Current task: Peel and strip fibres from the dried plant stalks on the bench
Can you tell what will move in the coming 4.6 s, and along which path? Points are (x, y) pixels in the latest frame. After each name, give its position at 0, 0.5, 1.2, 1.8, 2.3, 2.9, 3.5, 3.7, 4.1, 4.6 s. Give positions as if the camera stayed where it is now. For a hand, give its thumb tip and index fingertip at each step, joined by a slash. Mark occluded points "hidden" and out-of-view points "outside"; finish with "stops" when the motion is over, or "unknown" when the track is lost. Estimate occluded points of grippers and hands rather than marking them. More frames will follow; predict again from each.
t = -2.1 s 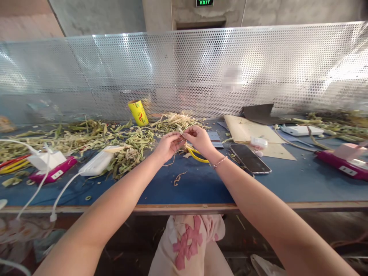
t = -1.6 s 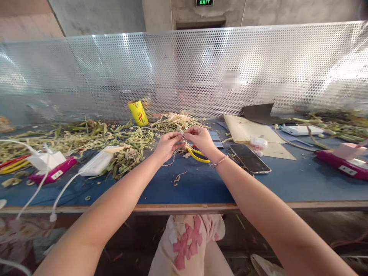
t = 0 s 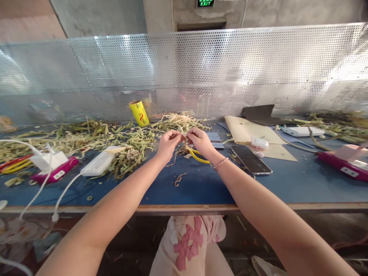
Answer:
pale dried plant stalk piece: (185, 136) (187, 136) (188, 135) (186, 134) (185, 133) (184, 132) (178, 134) (177, 134) (184, 133) (176, 135)
left hand: (182, 136)/(180, 136) (185, 138)/(185, 137) (183, 135)/(181, 135) (184, 129)/(181, 136) (183, 131)/(181, 133) (182, 131)/(179, 133) (173, 128)/(171, 132) (172, 127)/(169, 132) (183, 134)/(180, 135) (170, 127)/(168, 132)
right hand: (188, 135)/(188, 138) (191, 132)/(191, 135) (193, 128)/(193, 131) (190, 130)/(188, 134) (189, 131)/(188, 133) (188, 131)/(188, 133) (183, 134)/(183, 137) (183, 135)/(182, 137) (187, 130)/(189, 133) (180, 135)/(181, 138)

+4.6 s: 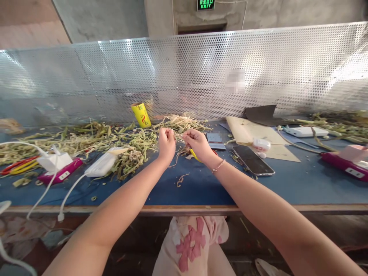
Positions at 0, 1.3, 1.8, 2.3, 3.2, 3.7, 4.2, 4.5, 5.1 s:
pale dried plant stalk piece: (178, 136) (184, 135) (180, 137) (178, 138) (184, 134) (186, 135) (189, 138) (188, 138) (184, 134)
left hand: (172, 129)/(170, 133) (184, 132)/(181, 137) (182, 131)/(178, 140) (176, 129)/(177, 135) (186, 136)/(183, 132) (189, 139)/(183, 135) (190, 140)/(186, 136) (187, 135)/(186, 140) (185, 134)/(183, 138)
right hand: (182, 136)/(183, 139) (186, 132)/(189, 137) (178, 140)/(182, 143) (178, 142)/(181, 144) (187, 132)/(189, 139) (189, 132)/(193, 139) (190, 131)/(194, 137) (189, 132)/(192, 138) (187, 133)/(191, 139)

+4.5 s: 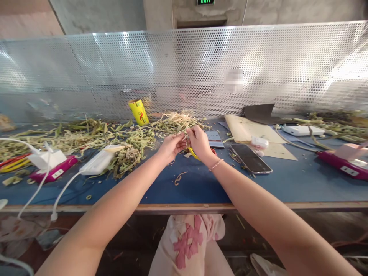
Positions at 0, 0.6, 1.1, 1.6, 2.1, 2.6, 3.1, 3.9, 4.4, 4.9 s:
pale dried plant stalk piece: (186, 136) (182, 132) (180, 131) (179, 131) (178, 139) (187, 145) (187, 158) (184, 162) stops
left hand: (185, 133)/(184, 138) (183, 132)/(181, 136) (180, 129)/(178, 134) (174, 127)/(172, 131) (177, 131)/(176, 135) (168, 131)/(172, 132) (161, 144)/(159, 137) (161, 145)/(160, 142) (163, 144)/(161, 141) (164, 144)/(163, 140)
right hand: (187, 130)/(190, 136) (185, 130)/(189, 137) (184, 129)/(188, 136) (186, 130)/(186, 135) (181, 143)/(176, 135) (185, 132)/(187, 129) (181, 146)/(183, 147) (179, 153)/(181, 151) (181, 141)/(179, 140) (180, 137)/(178, 140)

